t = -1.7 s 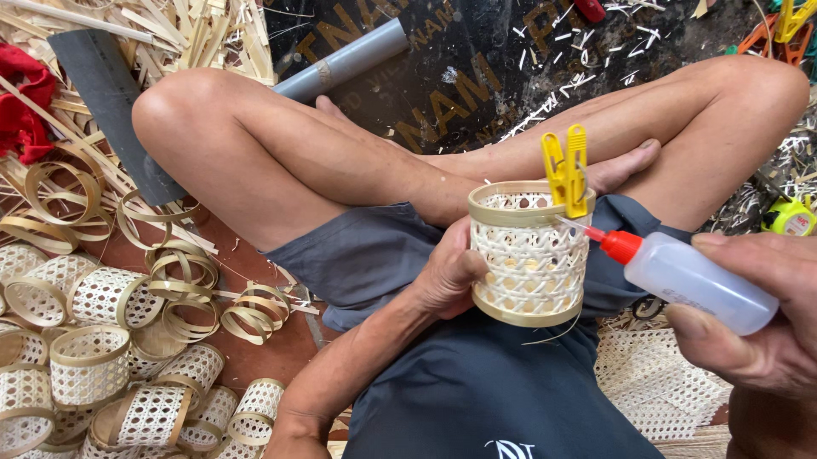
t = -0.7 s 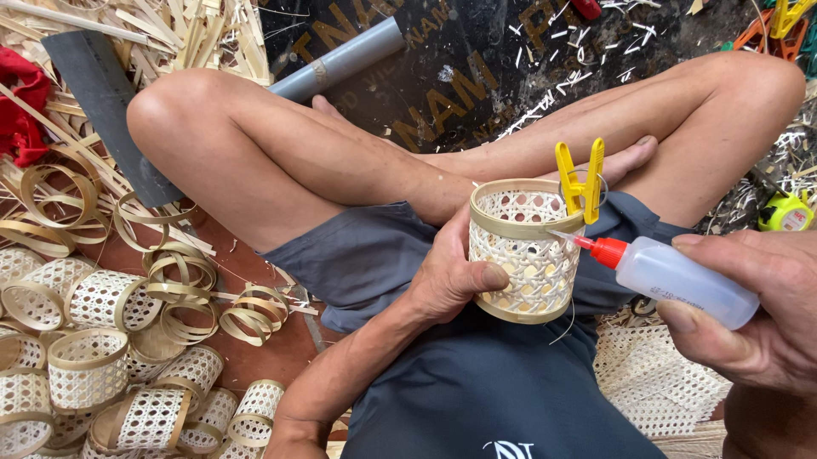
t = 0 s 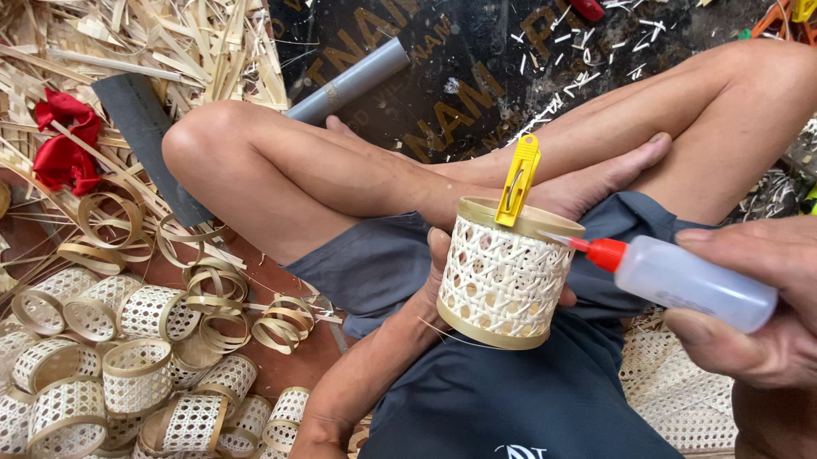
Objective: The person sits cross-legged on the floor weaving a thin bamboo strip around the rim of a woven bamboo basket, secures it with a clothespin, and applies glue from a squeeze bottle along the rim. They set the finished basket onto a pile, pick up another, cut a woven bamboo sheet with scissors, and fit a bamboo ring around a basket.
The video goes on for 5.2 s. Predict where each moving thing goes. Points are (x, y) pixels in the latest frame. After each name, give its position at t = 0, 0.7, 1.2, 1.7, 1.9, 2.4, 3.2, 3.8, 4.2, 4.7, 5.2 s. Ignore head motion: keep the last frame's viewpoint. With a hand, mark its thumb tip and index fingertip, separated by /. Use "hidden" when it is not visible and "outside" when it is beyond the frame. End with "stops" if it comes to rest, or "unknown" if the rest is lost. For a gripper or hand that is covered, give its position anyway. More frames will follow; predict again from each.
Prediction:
woven bamboo basket with yellow clothespin: (506, 273) (515, 275) (517, 276) (527, 274) (532, 285) (537, 289) (511, 267) (515, 268) (498, 236) (503, 238) (500, 229)
glue squeeze bottle with red cap: (686, 280) (676, 280) (732, 287) (772, 275) (759, 279) (752, 278) (759, 308) (753, 300) (798, 333) (726, 322) (717, 319)
left hand: (427, 239)/(545, 257) (592, 231)/(638, 155) (490, 278)/(565, 208) (513, 314)/(491, 207) (518, 320)/(499, 220) (522, 326)/(502, 225) (504, 260)/(451, 235) (511, 265)/(457, 225) (527, 252)/(433, 189) (519, 246)/(430, 191) (528, 279)/(438, 179)
right hand: (679, 312)/(705, 238) (663, 313)/(666, 241) (723, 318)/(740, 246) (759, 318)/(769, 259) (754, 316)/(770, 245) (745, 308)/(762, 236) (759, 341)/(776, 264) (750, 325)/(758, 258) (761, 340)/(771, 266) (713, 355)/(727, 280) (712, 345)/(724, 276)

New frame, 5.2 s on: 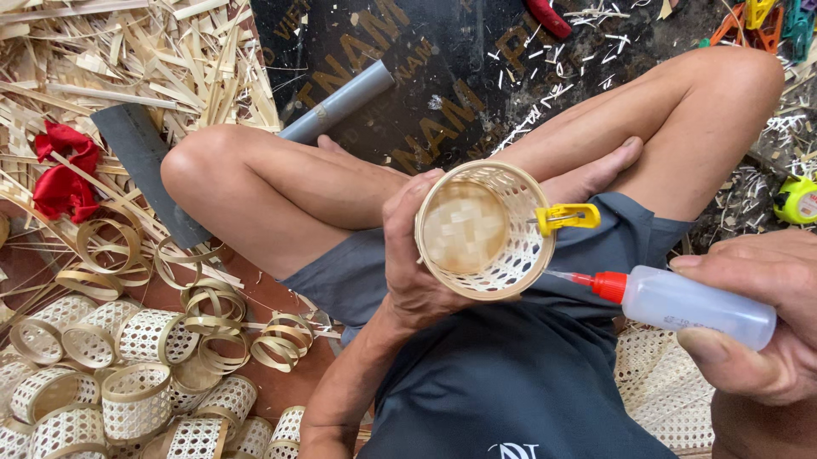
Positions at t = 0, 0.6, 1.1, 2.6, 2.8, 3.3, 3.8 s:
woven bamboo basket with yellow clothespin: (484, 231) (488, 227) (492, 224) (510, 212) (510, 209) (510, 227) (501, 248)
glue squeeze bottle with red cap: (689, 305) (696, 299) (696, 295) (640, 275) (652, 277) (646, 271) (677, 317)
left hand: (514, 278)/(422, 186) (510, 311)/(440, 187) (517, 302)/(442, 183) (542, 254)/(469, 182) (538, 252)/(466, 184) (532, 255)/(474, 205) (507, 255)/(446, 207)
right hand: (686, 329)/(692, 264) (691, 324)/(708, 256) (687, 330)/(689, 269) (626, 285)/(661, 238) (638, 291)/(670, 236) (634, 283)/(672, 233) (659, 344)/(698, 283)

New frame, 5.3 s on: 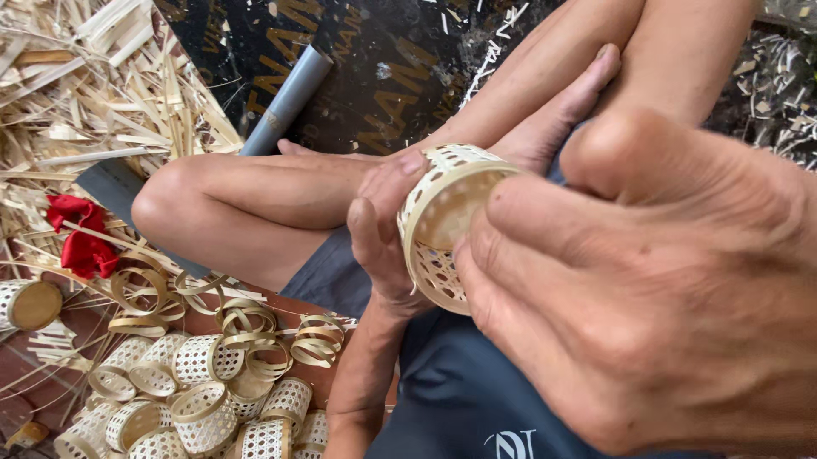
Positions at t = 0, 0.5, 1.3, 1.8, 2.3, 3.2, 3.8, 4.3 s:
woven bamboo basket with yellow clothespin: (457, 219) (460, 216) (429, 225) (398, 130) (397, 90) (479, 100) (452, 99) (444, 100)
glue squeeze bottle with red cap: hidden hidden (433, 203) (531, 133) (638, 85) (493, 118) (524, 119) (533, 129)
left hand: (496, 233)/(351, 211) (490, 226)/(366, 212) (507, 245)/(363, 197) (435, 193)/(324, 113) (308, 139)/(410, 72) (384, 133)/(491, 88) (350, 140)/(495, 71) (353, 150)/(470, 77)
right hand: (594, 276)/(513, 213) (535, 281)/(513, 228) (529, 229)/(518, 186) (531, 169)/(531, 91) (656, 113)/(684, 42) (519, 134)/(534, 77) (547, 144)/(565, 77) (552, 157)/(570, 90)

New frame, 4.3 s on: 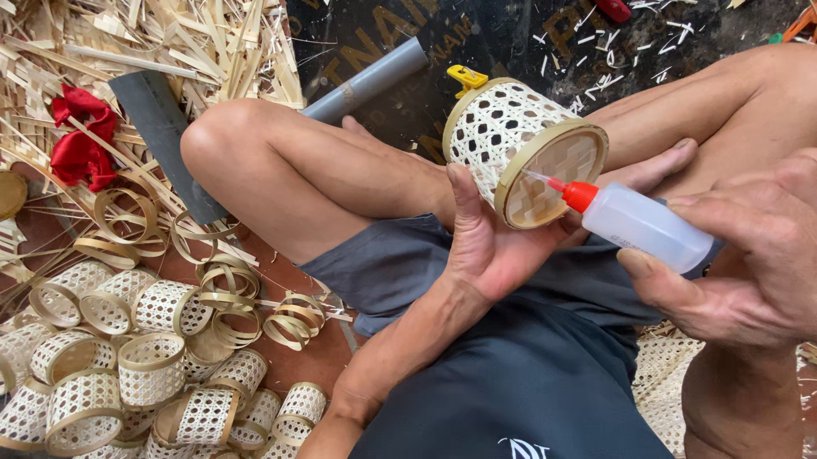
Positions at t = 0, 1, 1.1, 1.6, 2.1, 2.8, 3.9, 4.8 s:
woven bamboo basket with yellow clothespin: (525, 152) (480, 152) (476, 150) (492, 156) (484, 99) (504, 81) (520, 97) (514, 132)
glue squeeze bottle with red cap: (640, 226) (634, 205) (652, 224) (622, 253) outside hidden outside outside
left hand: (444, 175)/(561, 143) (427, 195)/(499, 136) (417, 191)/(512, 138) (423, 197)/(504, 149) (516, 160)/(467, 68) (445, 120)/(439, 74) (495, 114)/(485, 70) (499, 135)/(476, 142)
right hand: (630, 248)/(682, 203) (632, 227)/(689, 212) (641, 235)/(697, 209) (615, 268)/(651, 227) outside (816, 120)/outside (565, 113)/(571, 106) (546, 116)/(557, 112)

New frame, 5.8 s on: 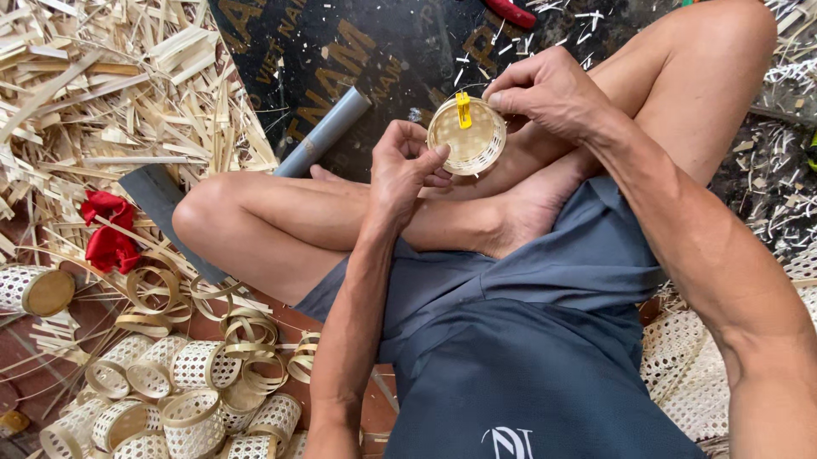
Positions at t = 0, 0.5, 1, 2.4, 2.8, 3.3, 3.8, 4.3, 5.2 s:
woven bamboo basket with yellow clothespin: (467, 138) (465, 138) (462, 137) (503, 208) (501, 215) (517, 213) (523, 209) (506, 237) (499, 248)
glue squeeze bottle with red cap: outside outside outside outside outside outside outside (730, 179) (709, 172)
left hand: (445, 144)/(430, 139) (447, 146)/(432, 135) (444, 147)/(435, 107) (517, 280)/(476, 162) (522, 283)/(476, 162) (529, 280)/(484, 173) (500, 238)/(518, 155) (560, 270)/(510, 163) (559, 284)/(492, 177)
right hand: (495, 101)/(490, 103) (492, 102)/(490, 97) (487, 106)/(494, 107) (713, 114)/(698, 100) outside outside outside (764, 211)/(776, 127) (737, 216)/(727, 129)

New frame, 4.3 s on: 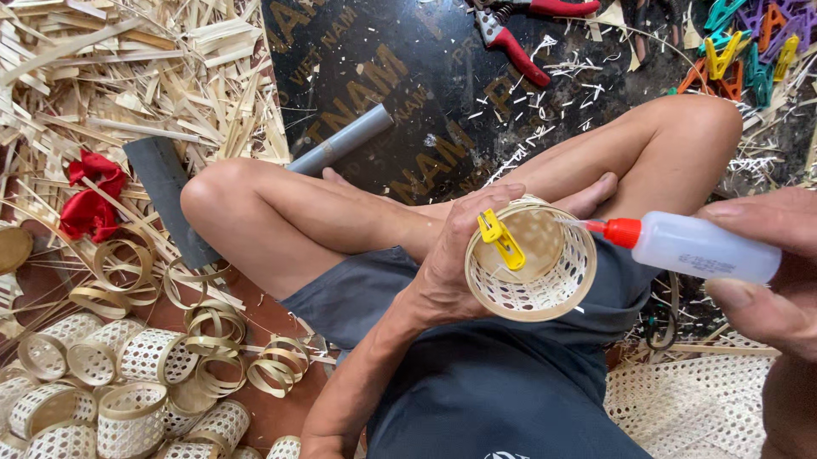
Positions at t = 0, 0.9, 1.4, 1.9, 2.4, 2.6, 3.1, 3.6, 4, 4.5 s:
woven bamboo basket with yellow clothespin: (529, 259) (513, 266) (488, 220) (323, 199) (137, 219) (176, 297) (243, 414) (235, 416) stops
glue squeeze bottle with red cap: (696, 246) (681, 236) (744, 181) outside hidden hidden hidden hidden hidden hidden
left hand: (559, 299)/(533, 201) (552, 314)/(516, 209) (490, 277)/(451, 181) (350, 220)/(265, 171) (238, 221)/(148, 214) (224, 277)/(196, 276) (272, 378)/(253, 419) (311, 370)/(297, 385) (340, 206)/(349, 194) (282, 228)/(292, 206)
right hand: (717, 279)/(731, 212) (698, 278)/(696, 206) (698, 208)/(713, 168) (803, 127)/outside (608, 89)/(623, 62) (564, 89)/(566, 66) (502, 74)/(495, 62) (508, 82)/(500, 79) (506, 89)/(502, 86) (500, 76)/(507, 73)

